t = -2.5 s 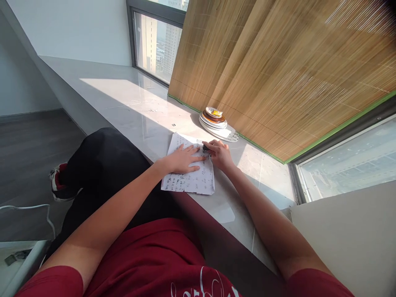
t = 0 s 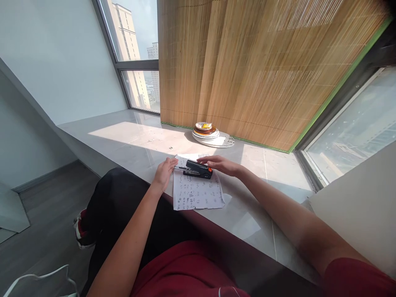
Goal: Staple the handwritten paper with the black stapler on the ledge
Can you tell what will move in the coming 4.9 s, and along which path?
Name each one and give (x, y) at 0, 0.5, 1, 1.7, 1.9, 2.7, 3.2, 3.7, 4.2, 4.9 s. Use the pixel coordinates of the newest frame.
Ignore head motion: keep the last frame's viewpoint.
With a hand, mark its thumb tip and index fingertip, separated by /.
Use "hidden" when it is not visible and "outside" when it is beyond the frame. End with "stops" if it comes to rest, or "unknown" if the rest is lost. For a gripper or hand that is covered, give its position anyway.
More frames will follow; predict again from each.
black stapler: (198, 170) (191, 160) (198, 164) (196, 162) (196, 163) (201, 168) (201, 168) (197, 166) stops
small strip of staples: (171, 148) (171, 148) (171, 148) (171, 148) (171, 148) hidden hidden hidden (178, 161) (179, 159)
left hand: (168, 157)/(178, 159) (167, 158)/(177, 158) (171, 163)/(173, 157) (193, 170)/(192, 165) (194, 170)/(193, 165) (172, 152)/(174, 150) (167, 156)/(172, 156) (175, 158)/(177, 156) (178, 162)/(182, 160) (178, 161)/(182, 159)
right hand: (205, 169)/(197, 164) (198, 167)/(188, 164) (197, 168)/(194, 162) (189, 175)/(185, 175) (189, 176)/(187, 175) (222, 156)/(219, 154) (216, 150)/(215, 155) (196, 170)/(193, 163) stops

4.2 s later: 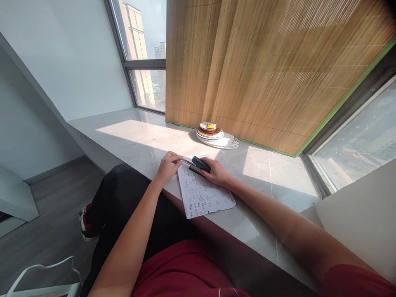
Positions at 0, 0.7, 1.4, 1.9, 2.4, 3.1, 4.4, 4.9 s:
black stapler: (200, 166) (200, 166) (200, 166) (199, 168) (200, 168) (206, 162) (224, 169) (174, 160)
handwritten white paper: (204, 189) (204, 189) (204, 189) (204, 189) (204, 189) (204, 189) (226, 188) (175, 176)
left hand: (181, 162)/(185, 159) (181, 160)/(185, 159) (183, 161)/(185, 159) (188, 168)/(190, 167) (188, 169)/(190, 167) (185, 165)/(188, 163) (166, 158)/(166, 158) (149, 157)/(149, 157)
right hand: (199, 170)/(197, 164) (199, 170)/(196, 163) (199, 170)/(196, 163) (200, 171)/(196, 163) (200, 171)/(196, 163) (205, 162)/(202, 157) (214, 158)/(213, 155) (168, 153)/(171, 149)

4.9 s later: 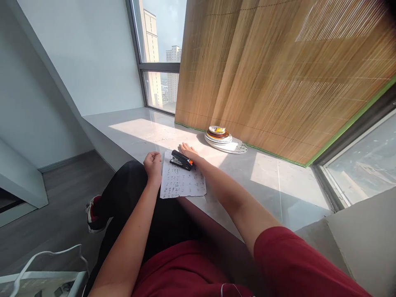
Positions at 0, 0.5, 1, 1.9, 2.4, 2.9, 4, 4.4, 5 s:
black stapler: (182, 160) (208, 167) (207, 167) (204, 167) (204, 167) (202, 166) (202, 167) (202, 164) (204, 168)
handwritten white paper: (183, 176) (209, 183) stops
left hand: (160, 155)/(160, 155) (185, 166)/(190, 165) (187, 174)/(192, 168) (186, 174)/(190, 164) (186, 173)/(188, 163) (187, 166)/(184, 154) (191, 159)/(187, 158) (200, 167)/(195, 165) (180, 159)/(181, 161)
right hand: (177, 153)/(179, 149) (200, 158)/(201, 156) (213, 155)/(209, 160) (218, 162)/(224, 173) (217, 162)/(221, 172) (206, 171)/(205, 168) (197, 172)/(201, 161) (199, 171)/(197, 173) (227, 161)/(225, 157)

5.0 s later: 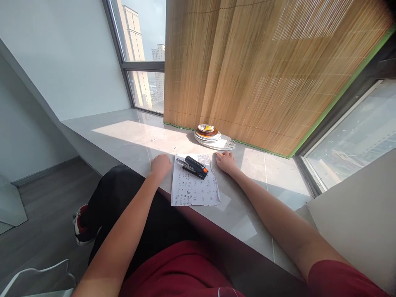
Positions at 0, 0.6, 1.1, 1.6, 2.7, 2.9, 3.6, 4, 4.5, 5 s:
black stapler: (195, 167) (195, 167) (195, 167) (193, 166) (193, 167) (193, 168) (192, 168) (198, 168) (196, 165) (219, 160)
left hand: (170, 160)/(171, 161) (171, 154)/(175, 155) (163, 161)/(170, 157) (166, 159)/(167, 160) (170, 162)/(171, 162) (173, 164)/(175, 164) (177, 169)/(179, 168) (177, 170)/(177, 169) (185, 170)/(185, 164) (186, 178)/(189, 174)
right hand: (217, 158)/(215, 154) (219, 158)/(215, 153) (213, 161)/(205, 158) (192, 169)/(191, 163) (194, 171)/(191, 164) (195, 171)/(191, 164) (195, 172)/(189, 165) (200, 168)/(195, 162) (201, 164)/(197, 158) (219, 161)/(217, 156)

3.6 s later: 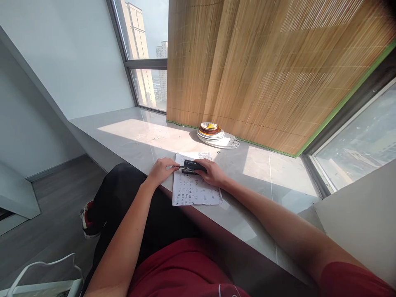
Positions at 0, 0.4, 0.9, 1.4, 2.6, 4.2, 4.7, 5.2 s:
black stapler: (194, 167) (200, 167) (198, 163) (221, 158) (207, 163) (189, 167) (217, 170) (200, 168)
handwritten white paper: (197, 181) (197, 181) (197, 181) (193, 184) (193, 188) (189, 188) (214, 185) (198, 183)
left hand: (179, 167)/(181, 167) (179, 169)/(179, 167) (186, 168)/(187, 162) (187, 176)/(191, 172) (203, 180)/(208, 171) (169, 156)/(172, 159) (166, 159)/(169, 163) (165, 159)/(168, 163)
right hand: (196, 171)/(191, 163) (201, 166)/(197, 161) (203, 162)/(199, 156) (221, 159)/(219, 154) (212, 162)/(202, 158) (192, 167)/(188, 158) (212, 169)/(216, 169) unknown

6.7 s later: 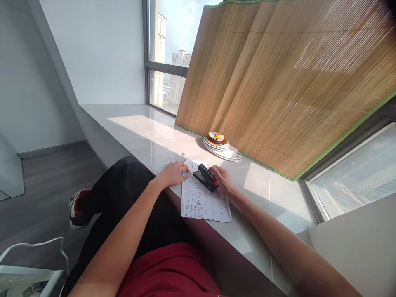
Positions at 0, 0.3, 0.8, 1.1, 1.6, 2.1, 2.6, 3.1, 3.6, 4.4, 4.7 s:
left hand: (188, 175)/(188, 174) (187, 175)/(189, 172) (189, 179)/(190, 173) (189, 179)/(189, 172) (189, 179)/(190, 173) (189, 179)/(190, 173) (183, 158)/(188, 159) (186, 167)/(191, 164) (182, 165)/(185, 161) (206, 175)/(201, 170) (206, 171)/(203, 170)
right hand: (210, 167)/(207, 172) (205, 177)/(204, 171) (220, 167)/(217, 175) (222, 170)/(222, 180) (220, 171)/(227, 178) (206, 175)/(206, 170) (209, 178)/(204, 179) (207, 180)/(202, 183) (211, 173)/(212, 174) (198, 181)/(197, 176) (203, 177)/(201, 175)

